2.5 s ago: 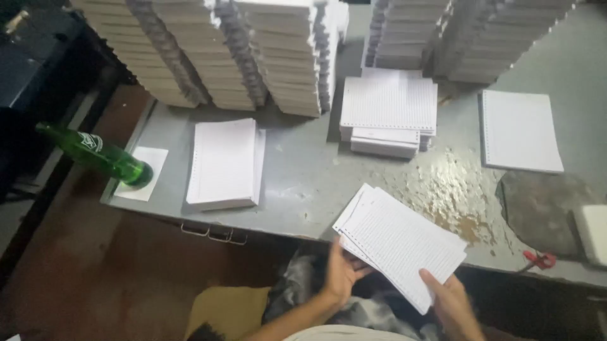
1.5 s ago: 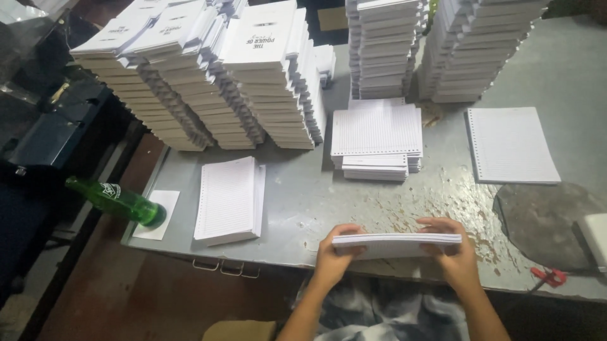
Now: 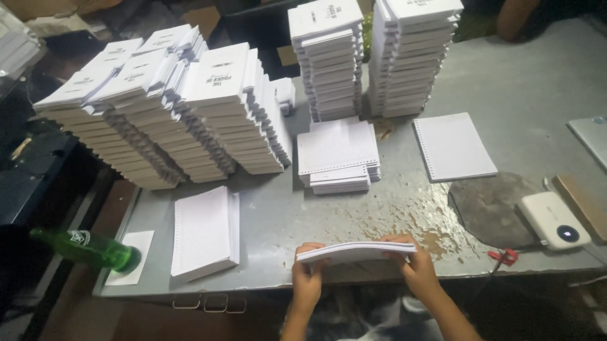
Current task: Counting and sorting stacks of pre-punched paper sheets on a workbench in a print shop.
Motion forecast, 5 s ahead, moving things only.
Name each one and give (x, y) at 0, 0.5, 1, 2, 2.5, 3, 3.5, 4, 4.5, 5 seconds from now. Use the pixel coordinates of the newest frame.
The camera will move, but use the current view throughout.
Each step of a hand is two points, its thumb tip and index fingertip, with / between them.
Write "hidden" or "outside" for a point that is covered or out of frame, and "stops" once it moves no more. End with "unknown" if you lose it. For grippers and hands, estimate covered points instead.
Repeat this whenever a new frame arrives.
bundle of punched lined sheets: (356, 251) (358, 248) (353, 251) (452, 137) (455, 143) stops
left hand: (325, 256)/(321, 251) (323, 256)/(324, 248) (316, 270)/(314, 254) (424, 155)/(418, 154) (424, 155)/(421, 155) (427, 151)/(425, 156) (411, 159)/(400, 152) (295, 245)/(301, 244) (307, 243)/(313, 242) (307, 245)/(314, 244)
right hand: (388, 252)/(384, 244) (398, 259)/(396, 243) (397, 260)/(394, 249) (423, 248)/(416, 255) (422, 250)/(415, 256) (422, 248)/(415, 256) (419, 251)/(411, 254) (374, 199)/(371, 191) (344, 160)/(346, 161) (345, 165)/(345, 159)

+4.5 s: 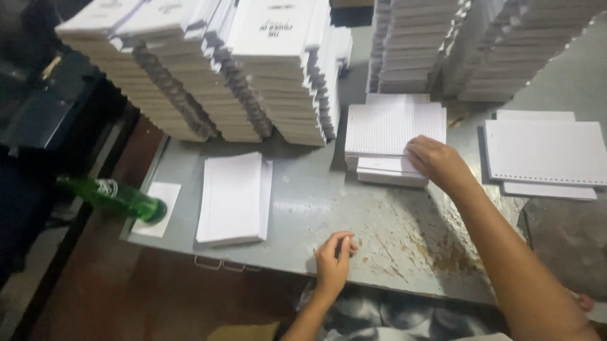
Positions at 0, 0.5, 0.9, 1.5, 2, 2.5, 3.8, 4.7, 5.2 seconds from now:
bundle of punched lined sheets: (396, 130) (396, 130) (397, 126) (346, 226) (345, 232) (344, 233) (357, 245) (355, 236) (356, 243)
left hand: (346, 239)/(353, 238) (346, 241)/(353, 241) (344, 241)/(351, 240) (329, 231)/(328, 219) (324, 235)/(323, 220) (324, 234)/(318, 222) (332, 237)/(329, 225) (313, 232)/(330, 231) (328, 235)/(332, 234)
right hand: (407, 153)/(408, 154) (402, 155)/(403, 148) (410, 151)/(405, 149) (347, 270)/(334, 248) (400, 147)/(423, 163) (413, 151)/(422, 146) (390, 154)/(403, 155) (336, 261)/(332, 239) (402, 159)/(430, 177)

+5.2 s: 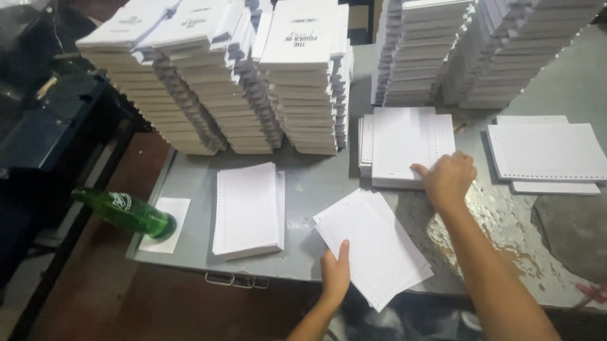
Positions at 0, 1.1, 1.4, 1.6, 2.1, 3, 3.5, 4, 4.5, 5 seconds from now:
bundle of punched lined sheets: (374, 248) (361, 248) (374, 254) (375, 250) (375, 250) (375, 249) (374, 249) (382, 246) (372, 253) (406, 294)
left hand: (345, 243)/(347, 241) (332, 242)/(344, 230) (347, 245)/(336, 232) (347, 246)/(330, 228) (347, 245)/(327, 229) (350, 245)/(330, 228) (347, 245)/(319, 221) (339, 250)/(344, 232) (349, 257)/(341, 248) (365, 297)/(347, 266)
right hand: (410, 164)/(438, 179) (391, 221)/(381, 217) (343, 200)/(332, 201) (397, 163)/(394, 142) (420, 161)/(406, 158) (385, 155)/(380, 150) (427, 118)/(430, 128) (358, 248)/(357, 224) (421, 296)/(417, 317) (446, 314)/(444, 305)

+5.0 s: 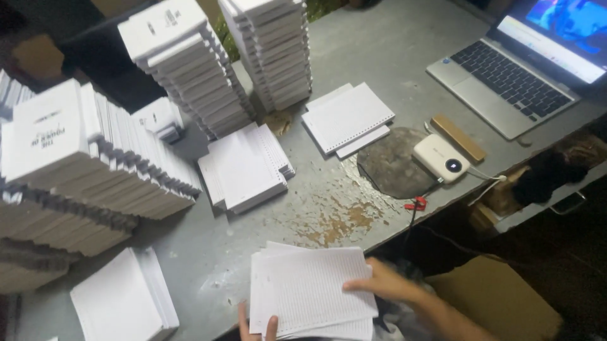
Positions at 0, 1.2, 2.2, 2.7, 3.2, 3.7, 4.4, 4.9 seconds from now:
bundle of punched lined sheets: (311, 290) (293, 261) (289, 254) (292, 254) (296, 247) (312, 248) (347, 113) (346, 117)
left hand: (279, 317)/(256, 298) (275, 279)/(261, 266) (265, 275)/(261, 267) (263, 275)/(261, 269) (269, 276)/(264, 265) (264, 262)/(271, 248) (253, 269)/(247, 257) (253, 267)/(249, 255)
right hand: (343, 287)/(344, 278) (318, 247)/(313, 227) (324, 240)/(318, 219) (327, 243)/(321, 234) (331, 247)/(326, 237) (353, 243)/(345, 233) (357, 134)/(365, 136) (357, 134)/(359, 138)

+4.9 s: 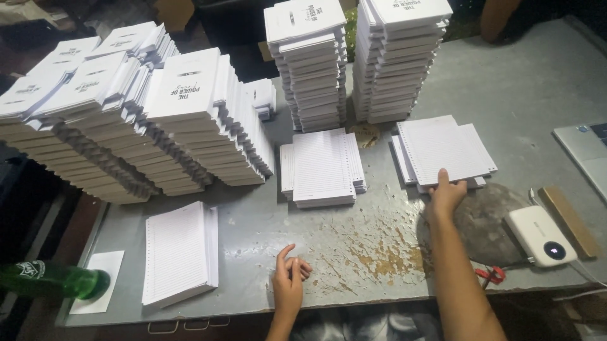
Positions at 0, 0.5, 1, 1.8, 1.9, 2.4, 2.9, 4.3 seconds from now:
bundle of punched lined sheets: hidden (320, 164) (320, 164) (307, 192) (302, 242) (299, 275) (302, 270) (296, 269)
left hand: (298, 260)/(297, 246) (299, 258)/(301, 247) (300, 259)/(303, 248) (287, 266)/(255, 258) (295, 277)/(250, 254) (278, 268)/(281, 263) stops
right hand: (445, 171)/(446, 176) (397, 195)/(429, 178) (339, 190)/(357, 189) (334, 201)/(332, 194) (325, 228)/(316, 223) (327, 188)/(326, 167) (338, 174)/(326, 163) (346, 176)/(350, 174)

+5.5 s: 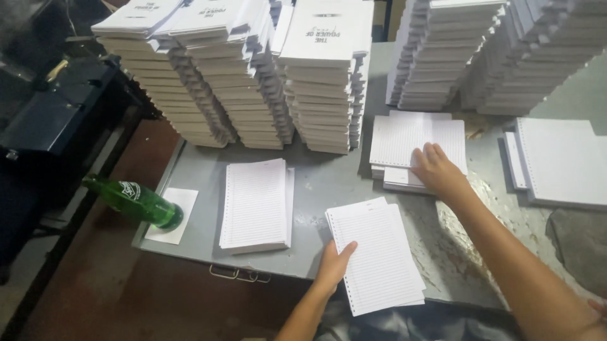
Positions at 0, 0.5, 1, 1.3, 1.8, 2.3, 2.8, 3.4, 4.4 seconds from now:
bundle of punched lined sheets: (376, 257) (374, 256) (372, 256) (373, 256) (371, 254) (378, 262) (407, 277) (441, 257) (435, 257)
left hand: (355, 242)/(356, 235) (339, 235)/(342, 233) (351, 242)/(351, 238) (350, 242)/(351, 237) (341, 233)/(345, 231) (352, 239)/(355, 234) (379, 279)/(377, 274) (387, 267)/(376, 248) (397, 258)/(392, 244)
right hand: (421, 168)/(421, 161) (433, 193)/(426, 159) (405, 185)/(417, 195) (421, 166)/(458, 168) (466, 166)/(472, 160) (347, 227)/(338, 216) (446, 310)/(435, 304) (484, 280)/(489, 258) (496, 275)/(522, 245)

